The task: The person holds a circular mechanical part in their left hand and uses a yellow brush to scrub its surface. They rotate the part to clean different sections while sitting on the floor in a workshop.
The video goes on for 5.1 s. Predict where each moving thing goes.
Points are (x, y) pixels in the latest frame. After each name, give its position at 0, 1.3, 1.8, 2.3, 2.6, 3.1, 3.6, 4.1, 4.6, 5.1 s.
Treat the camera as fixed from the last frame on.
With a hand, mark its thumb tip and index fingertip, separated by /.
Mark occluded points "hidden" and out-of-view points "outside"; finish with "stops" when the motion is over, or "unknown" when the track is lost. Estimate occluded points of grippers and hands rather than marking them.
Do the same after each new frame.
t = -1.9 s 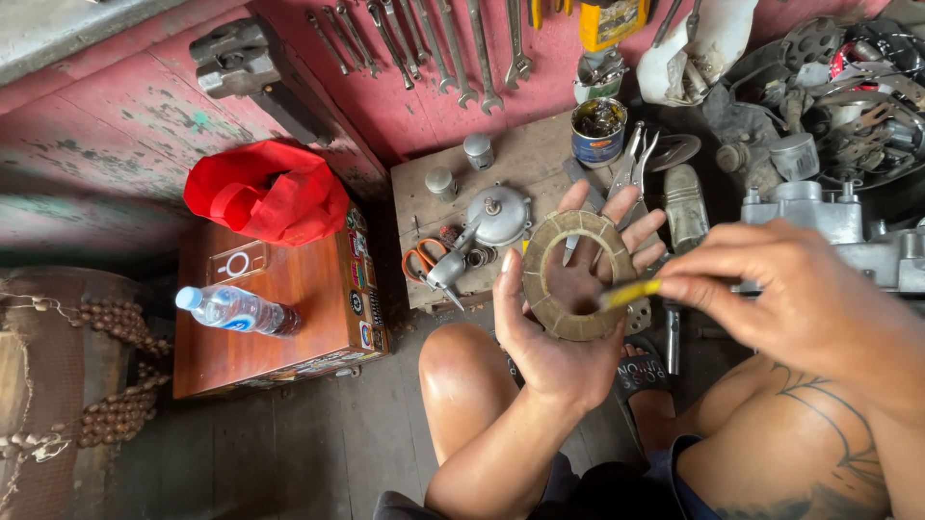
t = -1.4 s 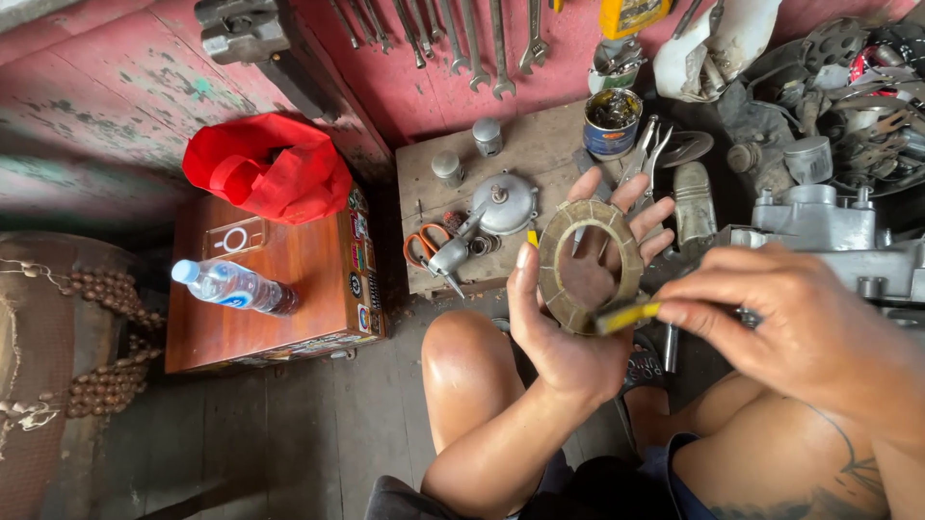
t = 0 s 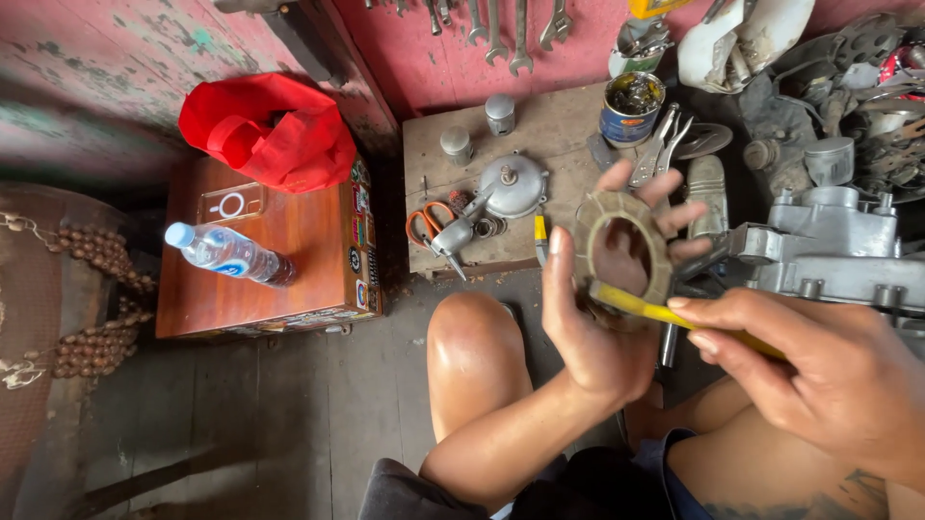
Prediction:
ring-shaped clutch friction plate: (622, 260) (629, 262) (647, 267) (662, 268) (662, 265) (666, 264) (673, 276) (655, 290) (640, 280) (647, 272)
yellow-handled wire brush: (682, 319) (721, 311) (736, 297) (723, 309) (718, 316) (748, 290) (767, 286) (719, 319) (703, 327) (731, 295)
left hand: (555, 229)/(628, 163) (563, 227)/(649, 169) (585, 217)/(677, 178) (612, 218)/(700, 181) (610, 217)/(706, 176) (616, 217)/(711, 170) (622, 228)/(720, 181) (603, 246)/(704, 211) (588, 242)/(682, 196) (593, 238)/(683, 180)
right hand: (708, 344)/(682, 308) (744, 318)/(719, 301) (735, 304)/(742, 294) (727, 318)/(729, 293) (722, 320)/(725, 303) (749, 304)/(757, 289) (756, 301)/(765, 285) (721, 325)/(730, 300) (713, 326)/(722, 306) (734, 306)/(737, 283)

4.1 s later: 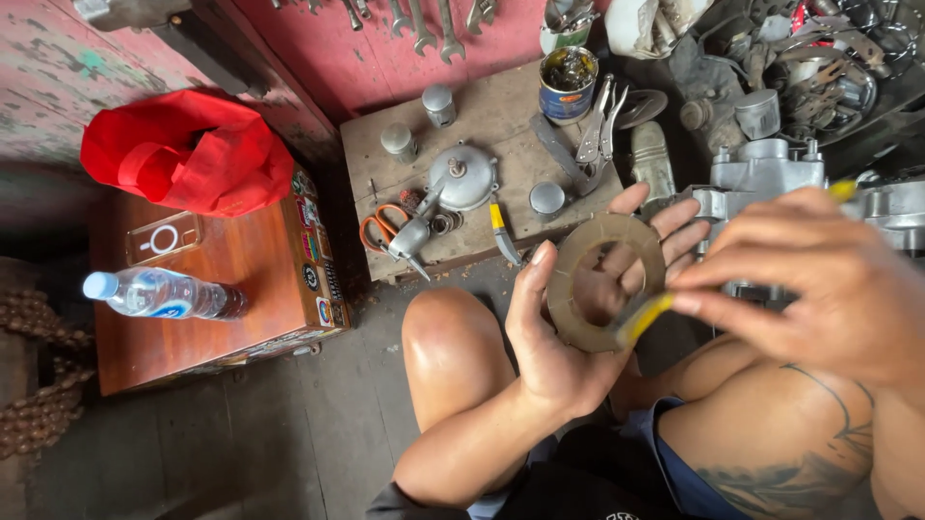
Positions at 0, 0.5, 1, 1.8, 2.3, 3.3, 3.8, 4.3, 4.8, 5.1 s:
ring-shaped clutch friction plate: (606, 282) (590, 274) (594, 266) (648, 197) (586, 240) (600, 244) (597, 242) (600, 243) (595, 241) (590, 239)
yellow-handled wire brush: (672, 299) (659, 309) (680, 272) (721, 271) (681, 247) (690, 238) (682, 257) (669, 287) stops
left hand: (547, 246)/(643, 192) (531, 244)/(620, 181) (534, 241)/(618, 165) (593, 148)/(704, 81) (532, 210)/(622, 143) (538, 213)/(623, 155) (537, 205)/(625, 152) (540, 206)/(628, 152) (535, 207)/(625, 152) (530, 206)/(620, 147)
right hand: (675, 305)/(680, 279) (668, 306)/(673, 285) (685, 284)/(685, 260) (725, 260)/(727, 241) (682, 257)/(684, 237) (682, 269)/(676, 245) (680, 283)/(675, 258) (680, 294)/(662, 267) (691, 282)/(674, 260) (683, 290)/(668, 265)

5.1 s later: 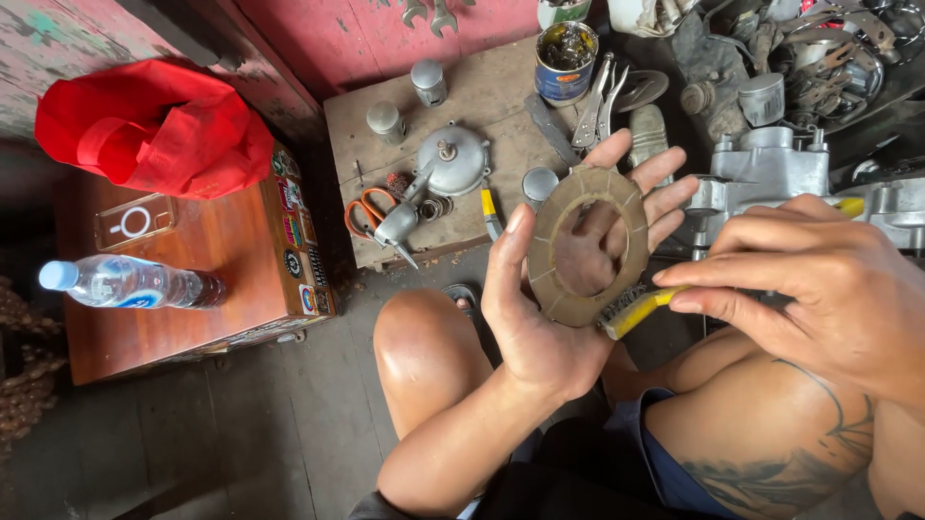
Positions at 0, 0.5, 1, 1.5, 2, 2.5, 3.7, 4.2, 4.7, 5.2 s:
ring-shaped clutch friction plate: (587, 246) (584, 242) (577, 242) (565, 241) (575, 247) (603, 255) (611, 266) (639, 269) stops
yellow-handled wire brush: (673, 295) (686, 278) (690, 262) (693, 251) (691, 255) (670, 307) (685, 322) (690, 278) (704, 245) (690, 279)
left hand: (522, 210)/(623, 141) (522, 213)/(619, 136) (512, 217)/(605, 132) (490, 222)/(584, 123) (515, 233)/(602, 129) (554, 240)/(642, 144) (563, 245)/(634, 158) (595, 242)/(677, 166) (602, 238)/(691, 163) (599, 231)/(693, 164)
right hand: (683, 298)/(669, 271) (696, 280)/(679, 249) (696, 266)/(680, 239) (694, 257)/(685, 247) (690, 267)/(680, 250) (670, 304)/(656, 283) (684, 320)/(692, 325) (698, 282)/(696, 284) (718, 249)/(713, 274) (707, 268)/(701, 280)

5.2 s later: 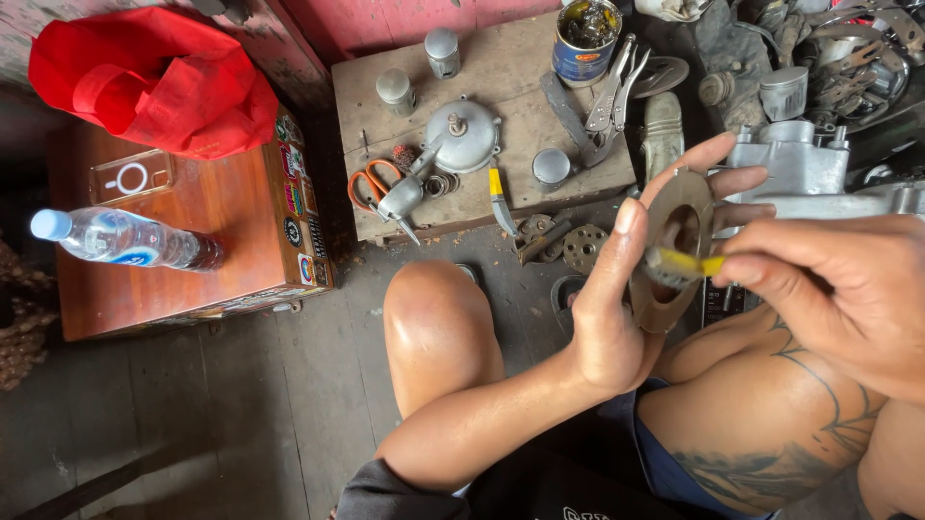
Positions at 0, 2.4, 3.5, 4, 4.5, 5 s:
ring-shaped clutch friction plate: (671, 251) (697, 247) (656, 256) (642, 248) (640, 248) (633, 247)
yellow-handled wire brush: (711, 266) (798, 183) (785, 181) (672, 252) (672, 280) (671, 293)
right hand: (731, 255)/(721, 268) (763, 199)/(818, 238) (777, 200)/(751, 180) (691, 249)/(672, 250) (680, 284)/(663, 265) (680, 293)/(663, 265)

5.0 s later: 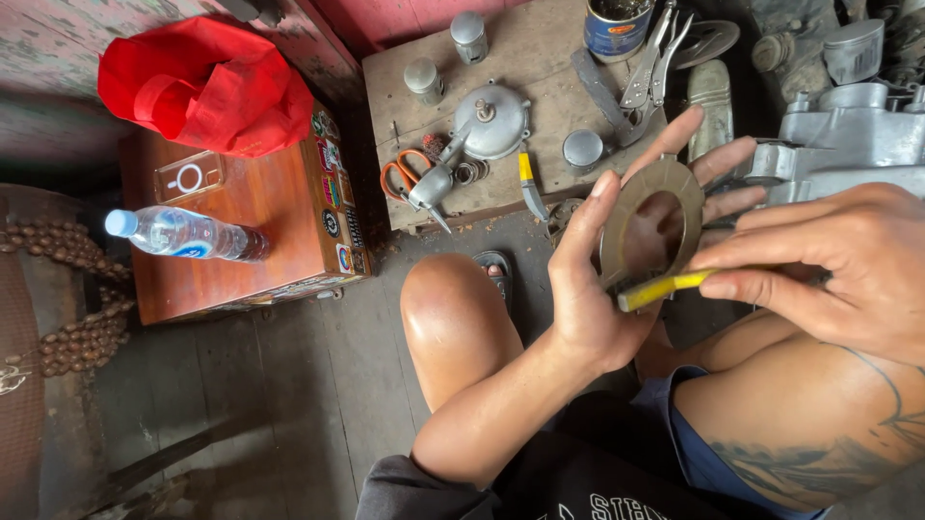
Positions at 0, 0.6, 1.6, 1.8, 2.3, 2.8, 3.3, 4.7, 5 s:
ring-shaped clutch friction plate: (650, 231) (596, 220) (608, 222) (607, 225) (612, 229) (616, 231) (625, 239) (618, 234) (626, 239)
yellow-handled wire brush: (697, 279) (693, 286) (691, 315) (665, 300) (683, 303) (674, 308) (686, 311) (720, 318) (711, 317)
left hand: (608, 173)/(695, 115) (521, 178)/(611, 98) (534, 180)/(625, 105) (530, 186)/(616, 110) (548, 186)/(629, 122) (551, 183)/(635, 125) (559, 191)/(644, 134) (550, 186)/(633, 130) (559, 185)/(646, 134)
right hand: (707, 278)/(689, 249) (742, 298)/(684, 274) (727, 343)/(671, 298) (697, 328)/(655, 289) (710, 325)/(666, 284) (716, 339)/(669, 299) (712, 337)/(670, 296) (744, 343)/(692, 303) (743, 344)/(685, 294)

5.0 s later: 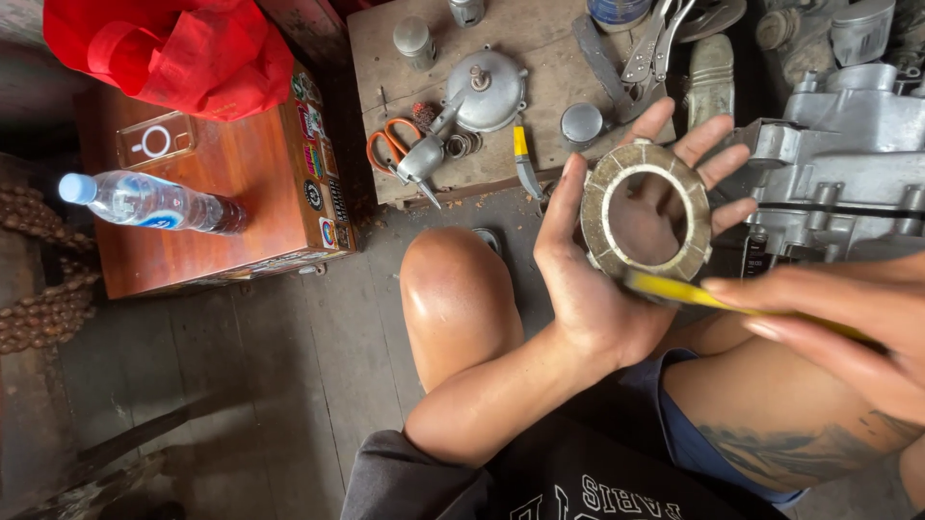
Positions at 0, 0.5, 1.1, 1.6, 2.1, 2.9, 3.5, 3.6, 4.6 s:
ring-shaped clutch friction plate: (645, 218) (643, 216) (647, 206) (672, 227) (704, 235) (688, 227) (663, 214) (660, 214) (617, 205)
yellow-handled wire brush: (730, 303) (690, 288) (750, 264) (734, 271) (724, 281) (736, 276) (735, 264) (767, 232) (784, 192)
left hand: (577, 157)/(673, 102) (572, 158)/(672, 95) (566, 167)/(688, 67) (622, 210)/(737, 83) (678, 233)/(789, 98) (647, 208)/(777, 90) (608, 193)/(719, 71) (605, 188)/(715, 72) (535, 186)/(620, 82)
right hand: (763, 333)/(704, 279) (734, 319)/(686, 278) (761, 285)/(728, 254) (749, 270)/(740, 250) (735, 280)/(729, 255) (755, 273)/(739, 247) (752, 263)/(742, 234) (778, 243)/(760, 216) (763, 222)/(742, 190)

